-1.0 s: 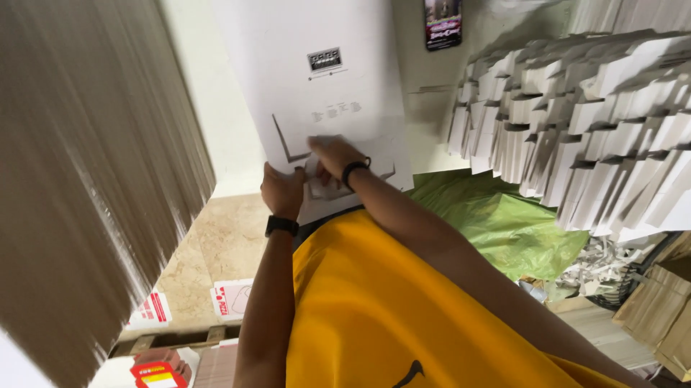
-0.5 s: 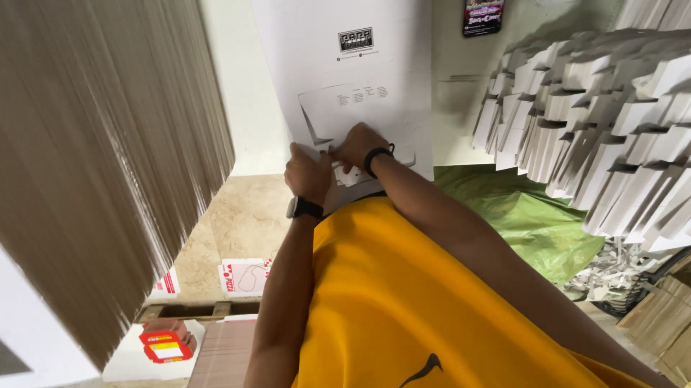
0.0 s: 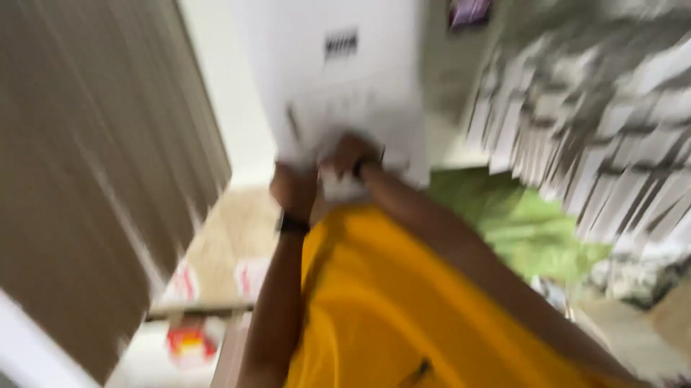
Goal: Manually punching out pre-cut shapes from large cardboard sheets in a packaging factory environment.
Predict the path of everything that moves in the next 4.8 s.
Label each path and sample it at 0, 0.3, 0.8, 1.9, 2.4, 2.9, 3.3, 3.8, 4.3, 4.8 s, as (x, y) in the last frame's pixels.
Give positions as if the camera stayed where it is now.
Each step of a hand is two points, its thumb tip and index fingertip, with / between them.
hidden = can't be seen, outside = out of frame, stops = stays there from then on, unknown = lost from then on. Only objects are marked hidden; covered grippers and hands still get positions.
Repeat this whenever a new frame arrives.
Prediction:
large white die-cut cardboard sheets: (342, 59) (343, 49) (341, 49) (345, 48) (334, 66) (318, 64) (317, 62) (317, 61) (315, 53) (317, 52)
left hand: (315, 157)/(287, 150) (314, 151)/(284, 147) (315, 150)/(294, 151) (317, 150)/(292, 142) (305, 153)/(264, 129) (382, 113)/(329, 66) (378, 113)/(326, 66) (374, 117)/(326, 64) (377, 144)/(339, 83) (372, 138)/(342, 82)
right hand: (330, 151)/(337, 164) (320, 153)/(337, 166) (318, 155)/(334, 162) (382, 122)/(389, 125) (398, 132)/(404, 140) (379, 129)/(387, 126) (377, 122)/(386, 119) (381, 134)/(385, 129) (382, 140)/(390, 137) (365, 129)/(382, 140)

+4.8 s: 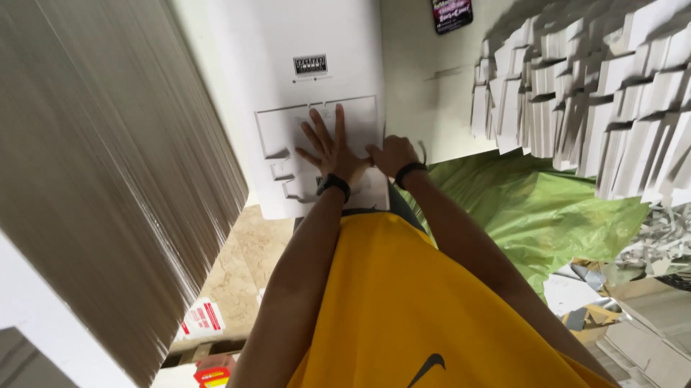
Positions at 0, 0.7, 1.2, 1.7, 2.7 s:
large white die-cut cardboard sheets: (311, 78) (313, 75) (311, 72) (320, 77) (337, 88)
white cardboard box blanks with logo: (322, 148) (322, 148) (318, 146) (330, 149) (356, 175)
left hand: (373, 152)/(338, 104) (373, 157)/(338, 103) (360, 163)/(341, 108) (360, 163)/(344, 118) (342, 184)/(336, 154)
right hand: (364, 145)/(383, 154) (368, 150)/(375, 156) (364, 147)/(365, 146) (389, 138)/(382, 141) (387, 159)/(387, 157)

